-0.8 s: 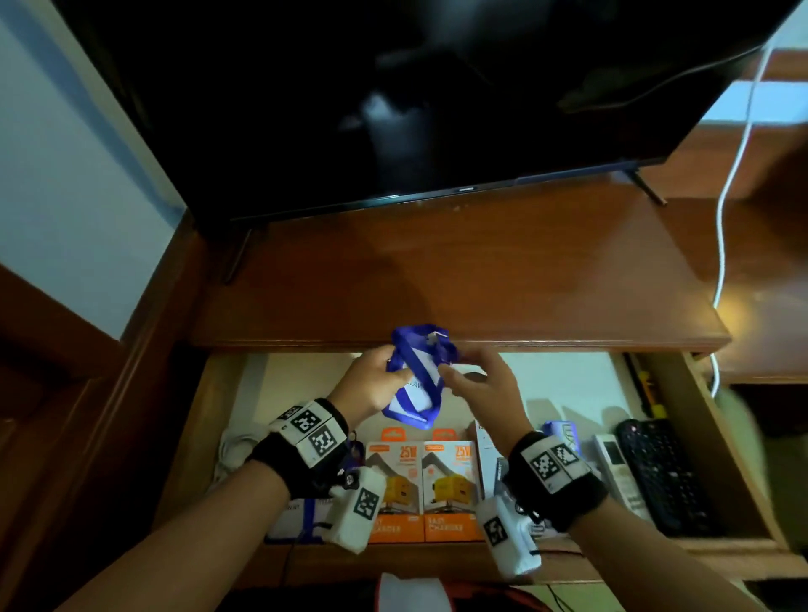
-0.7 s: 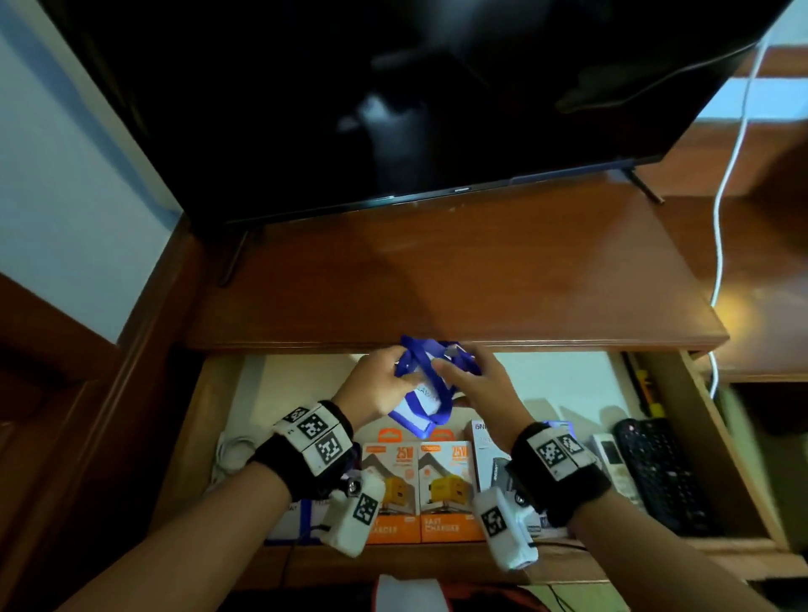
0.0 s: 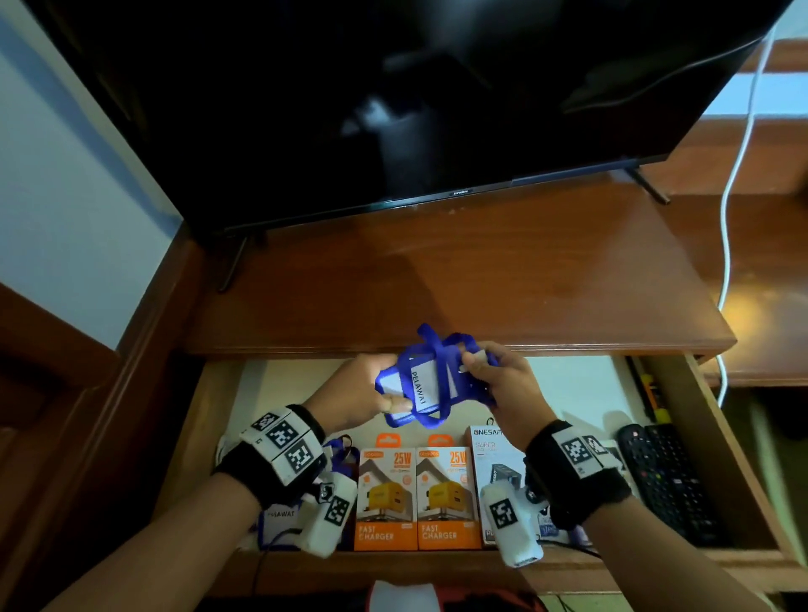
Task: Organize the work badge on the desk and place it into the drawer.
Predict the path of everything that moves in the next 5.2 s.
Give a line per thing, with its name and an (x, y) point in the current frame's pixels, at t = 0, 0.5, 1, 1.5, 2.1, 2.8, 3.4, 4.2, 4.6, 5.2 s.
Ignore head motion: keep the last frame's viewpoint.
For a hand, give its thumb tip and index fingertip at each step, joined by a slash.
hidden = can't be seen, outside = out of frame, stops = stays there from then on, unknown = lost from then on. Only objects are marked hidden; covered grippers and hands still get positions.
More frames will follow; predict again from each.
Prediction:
blue work badge with lanyard: (423, 382) (340, 338) (377, 339) (381, 416) (405, 398) (406, 321) (422, 411) (369, 405) (338, 408) (288, 416)
left hand: (411, 405)/(415, 386) (326, 347)/(337, 326) (359, 345)/(369, 331) (399, 405)/(383, 396) (402, 371)/(402, 359) (376, 327)/(380, 322) (387, 396)/(390, 394) (353, 389)/(359, 389) (317, 390)/(318, 392) (273, 400)/(271, 403)
right hand: (464, 357)/(461, 361) (516, 356)/(518, 336) (424, 352)/(429, 369) (407, 379)/(443, 385) (407, 376)/(430, 401) (434, 363)/(445, 390) (431, 361)/(439, 367) (386, 388)/(390, 411) (335, 389)/(338, 392) (311, 429)/(306, 425)

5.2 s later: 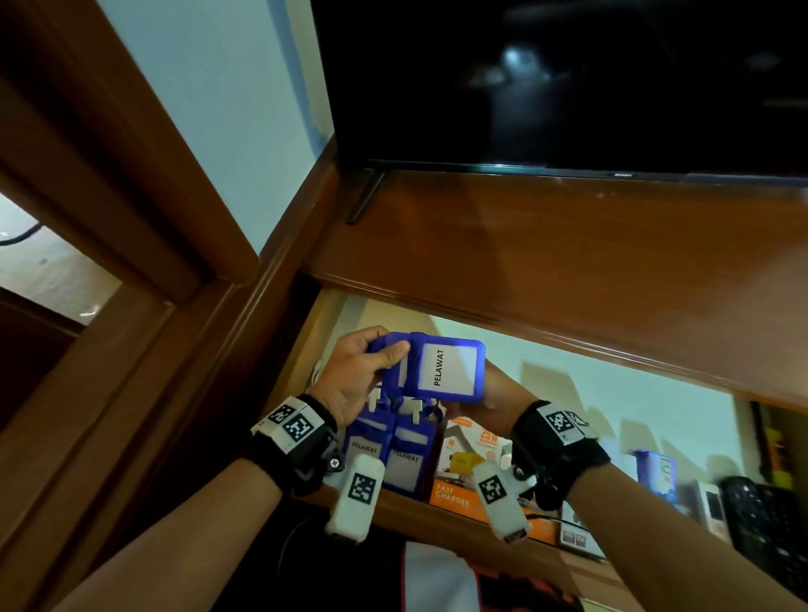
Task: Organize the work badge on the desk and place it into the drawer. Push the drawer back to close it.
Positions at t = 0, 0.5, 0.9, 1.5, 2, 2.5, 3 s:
blue work badge with lanyard: (433, 367) (397, 430) (414, 460) (438, 414) hidden hidden hidden
wide wooden drawer: (537, 442) (537, 442) (537, 442) (523, 449) (528, 393) (523, 372) (534, 361)
left hand: (406, 346)/(403, 348) (414, 410)/(402, 398) (431, 441)/(421, 424) (487, 506)/(489, 473) (493, 431)/(515, 349) (493, 351)/(515, 263) (496, 334)/(518, 263)
right hand: (433, 383)/(431, 379) (489, 473)/(491, 478) (525, 588)/(537, 523) (536, 553)/(533, 532) (548, 444)/(558, 380) (545, 368)/(581, 289) (557, 352)/(584, 290)

